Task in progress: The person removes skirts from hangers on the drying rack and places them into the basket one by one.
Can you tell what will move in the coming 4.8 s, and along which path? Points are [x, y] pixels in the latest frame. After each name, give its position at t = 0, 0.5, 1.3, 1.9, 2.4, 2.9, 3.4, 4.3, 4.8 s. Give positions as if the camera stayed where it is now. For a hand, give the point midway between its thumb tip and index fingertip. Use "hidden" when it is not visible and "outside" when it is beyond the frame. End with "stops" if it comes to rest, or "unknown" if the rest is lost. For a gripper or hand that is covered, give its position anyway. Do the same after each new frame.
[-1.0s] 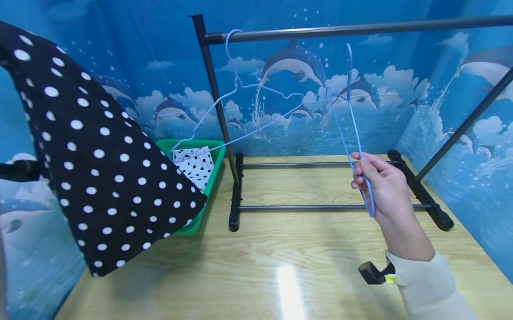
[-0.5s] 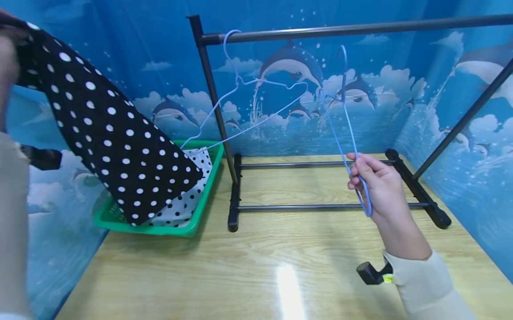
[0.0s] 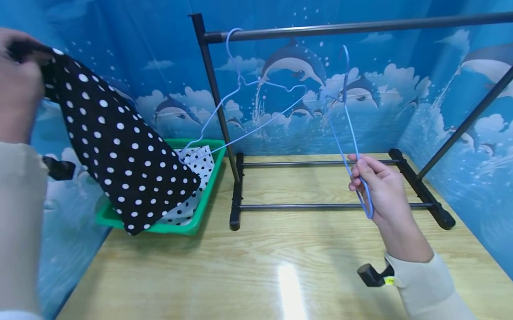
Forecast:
black polka-dot skirt: [122, 151] [131, 141] [147, 148] [166, 161] [177, 167] [179, 176] [180, 180] [185, 186] [182, 188]
blue wire hanger: [345, 135] [346, 138] [341, 140] [341, 143] [340, 144] [336, 145] [331, 147] [325, 150] [318, 145]
left hand: [30, 38] [47, 32] [70, 62] [124, 94] [148, 111] [163, 137] [173, 146] [179, 182] unknown
right hand: [353, 157] [353, 159] [348, 162] [348, 165] [347, 166] [343, 167] [339, 168] [334, 170] [326, 166]

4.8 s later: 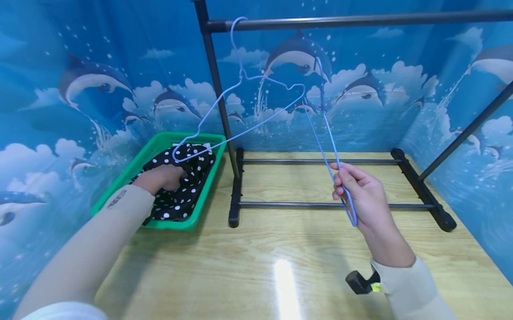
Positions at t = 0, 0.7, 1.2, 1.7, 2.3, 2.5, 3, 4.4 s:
black polka-dot skirt: [182, 185] [177, 189] [167, 188] [142, 190] stops
blue wire hanger: [325, 144] [319, 118] [313, 114] [302, 112] [299, 103] [298, 103] [290, 104] hidden
right hand: [333, 166] [324, 139] [321, 135] [313, 132] [311, 123] [310, 121] [297, 124] unknown

